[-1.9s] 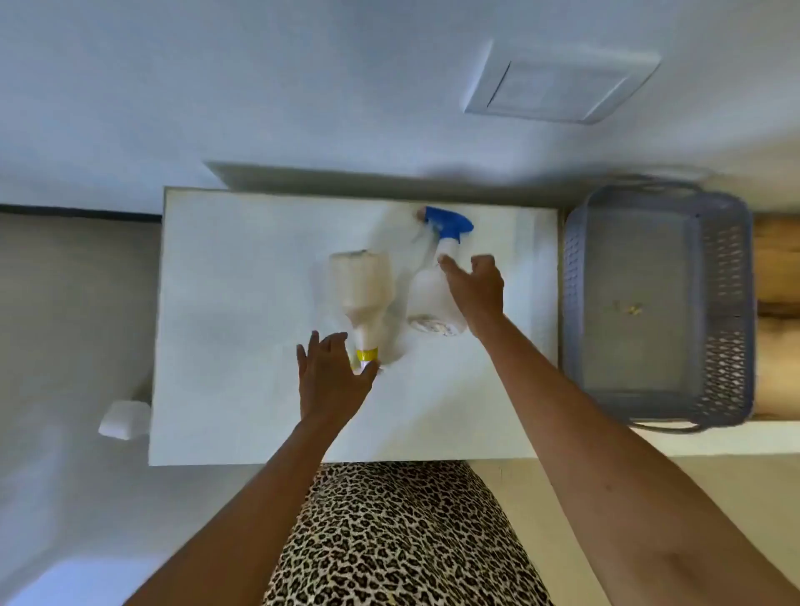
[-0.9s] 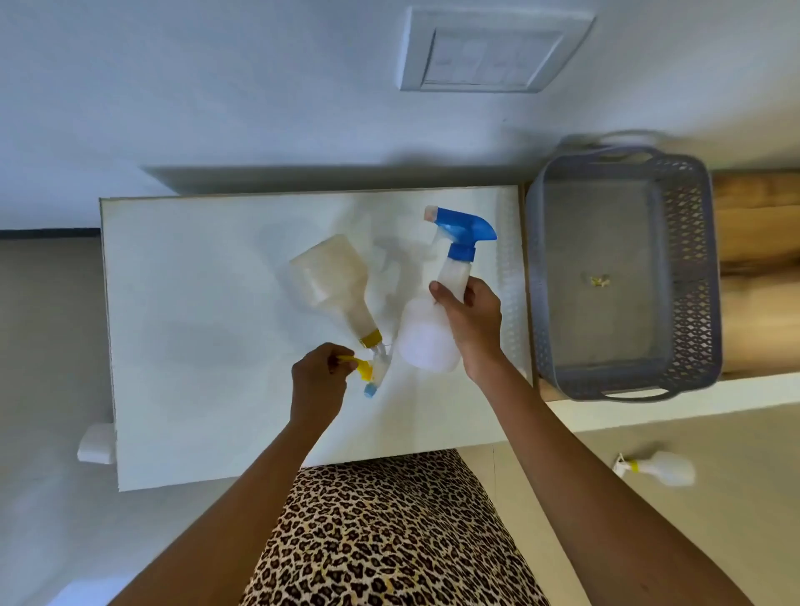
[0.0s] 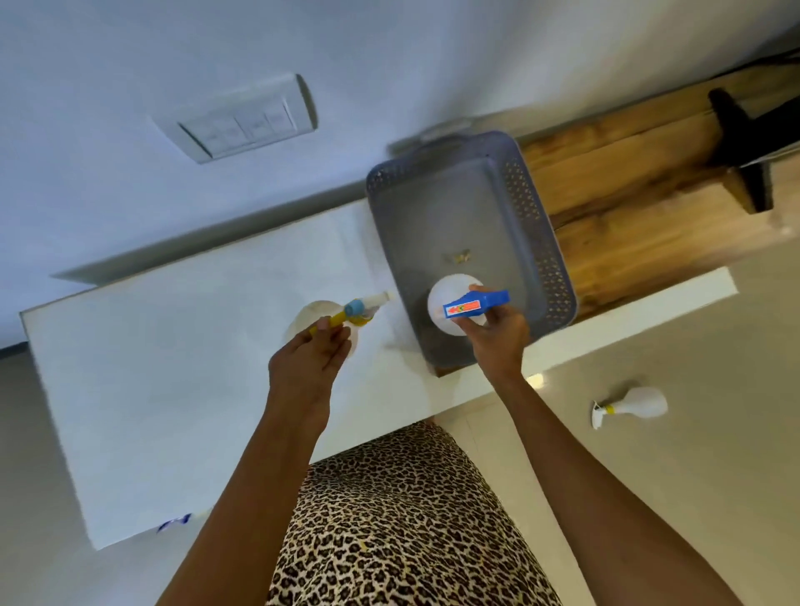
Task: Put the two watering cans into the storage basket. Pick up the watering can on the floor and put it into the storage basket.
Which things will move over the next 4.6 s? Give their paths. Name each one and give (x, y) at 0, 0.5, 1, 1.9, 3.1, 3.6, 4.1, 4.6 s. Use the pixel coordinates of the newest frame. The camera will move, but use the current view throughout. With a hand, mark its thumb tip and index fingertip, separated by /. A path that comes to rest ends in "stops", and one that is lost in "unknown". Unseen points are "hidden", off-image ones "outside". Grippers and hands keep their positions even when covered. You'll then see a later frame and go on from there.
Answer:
cream spray bottle with yellow trigger and light blue nozzle: (331, 321) (346, 329) (371, 322) (419, 243) stops
left hand: (325, 321)/(336, 320) (334, 328)/(349, 325) (339, 316)/(356, 311) (334, 330)/(356, 323) (564, 368)/(595, 387) (799, 489)/outside (780, 439)/(775, 443) (638, 400)/(628, 399)
right hand: (453, 317)/(472, 300) (472, 340)/(527, 291) (415, 295)/(401, 268) (428, 220)/(425, 200) (772, 466)/(762, 437) outside outside/(796, 504) (671, 441)/(660, 426)

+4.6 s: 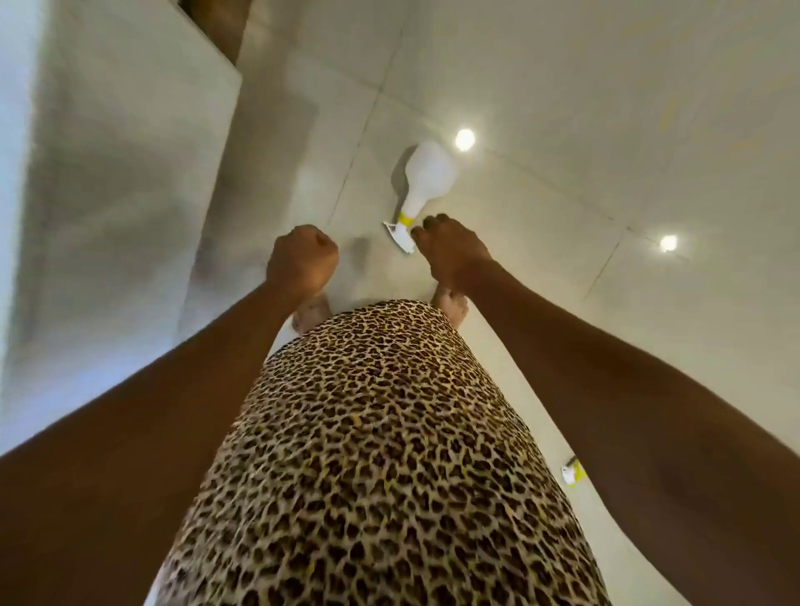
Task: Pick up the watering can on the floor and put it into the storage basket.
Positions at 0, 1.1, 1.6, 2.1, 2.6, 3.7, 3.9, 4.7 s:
white spray bottle with white head and yellow collar: (424, 184) (419, 162) hidden hidden hidden outside outside outside
left hand: (333, 246)/(332, 248) (432, 194)/(385, 160) unknown
right hand: (438, 243)/(422, 227) (428, 180)/(426, 151) unknown

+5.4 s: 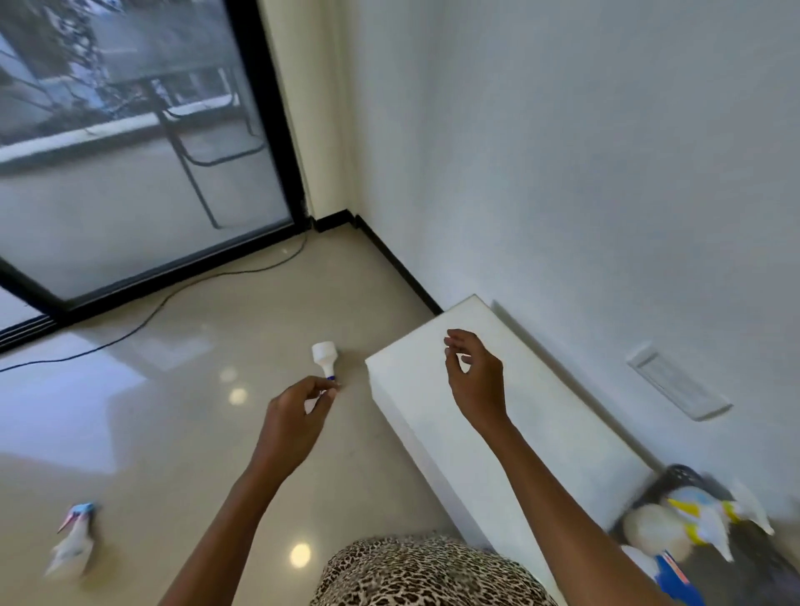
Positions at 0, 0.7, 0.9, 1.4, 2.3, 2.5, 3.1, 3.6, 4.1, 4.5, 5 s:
white spray bottle with dark blue trigger and collar: (325, 359) (325, 359) (325, 359) (325, 359) (291, 298) (281, 266) (315, 242) (459, 371) (699, 485) outside outside
left hand: (328, 388)/(335, 386) (253, 300)/(255, 300) (275, 316)/(262, 303) (304, 375)/(295, 362) (285, 298)/(284, 293) (271, 257)/(273, 252) (294, 230)/(296, 205) (435, 421)/(460, 344) (647, 496)/(684, 435) (718, 501)/(746, 465) (764, 540)/(766, 488)
right hand: (446, 349)/(441, 333) (319, 296)/(317, 293) (317, 315)/(315, 312) (322, 371)/(334, 369) (293, 293)/(296, 301) (278, 246)/(281, 253) (325, 215)/(330, 208) (502, 341)/(515, 333) (760, 496)/(792, 503) outside outside

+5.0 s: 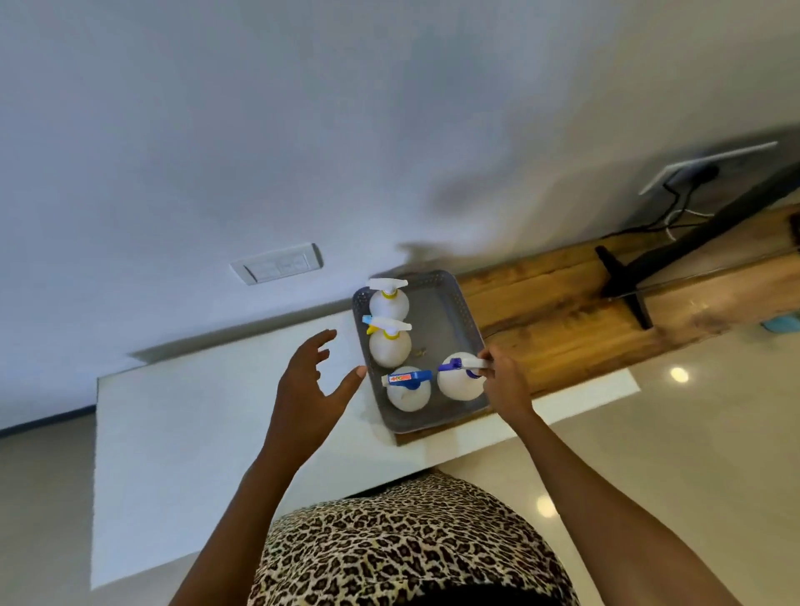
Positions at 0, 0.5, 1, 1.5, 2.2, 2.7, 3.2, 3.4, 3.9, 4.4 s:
white spray bottle with dark blue trigger and collar: (462, 374) (467, 377) (467, 378) (467, 378) (478, 380) (478, 380) hidden hidden hidden hidden
left hand: (362, 369)/(334, 329) (383, 367)/(347, 336) (391, 369)/(355, 338) (400, 375)/(365, 345) (336, 510)/(282, 484) outside outside unknown
right hand: (484, 376)/(480, 363) (490, 378)/(477, 366) (488, 379)/(478, 366) (475, 373)/(472, 341) (401, 414)/(393, 378) outside outside outside unknown

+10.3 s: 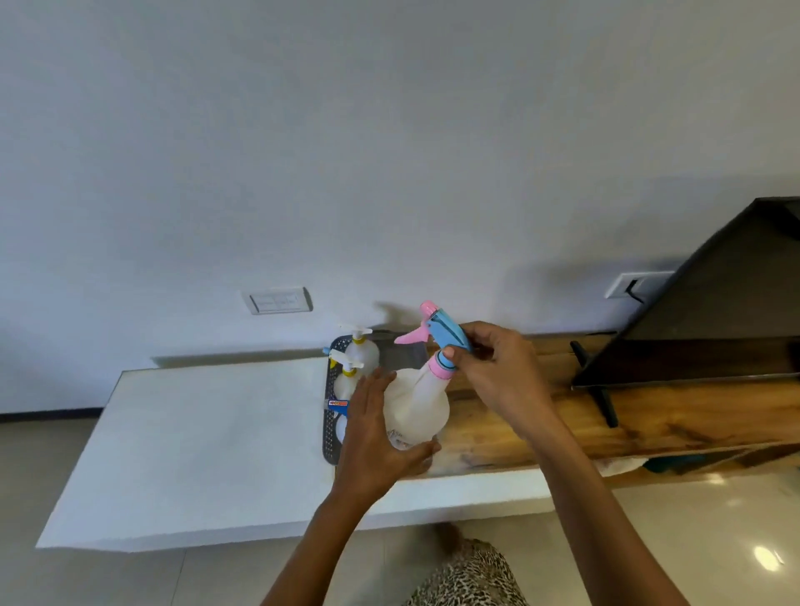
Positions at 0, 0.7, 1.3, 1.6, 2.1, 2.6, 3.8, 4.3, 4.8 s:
spray bottle with pink and light blue head: (419, 394) (414, 356) (399, 377) (398, 380) (397, 375) (402, 378) (402, 378) hidden hidden
left hand: (440, 442)/(396, 372) (370, 355)/(337, 333) (335, 347)/(311, 328) (332, 354)/(312, 335) (335, 357)/(316, 337) (363, 357)/(342, 336) (517, 475)/(526, 446) outside unknown
right hand: (443, 347)/(445, 327) (416, 342)/(414, 334) (404, 365)/(401, 357) (403, 374)/(401, 366) (409, 367)/(402, 351) (413, 352)/(405, 337) (567, 508)/(582, 486) outside unknown

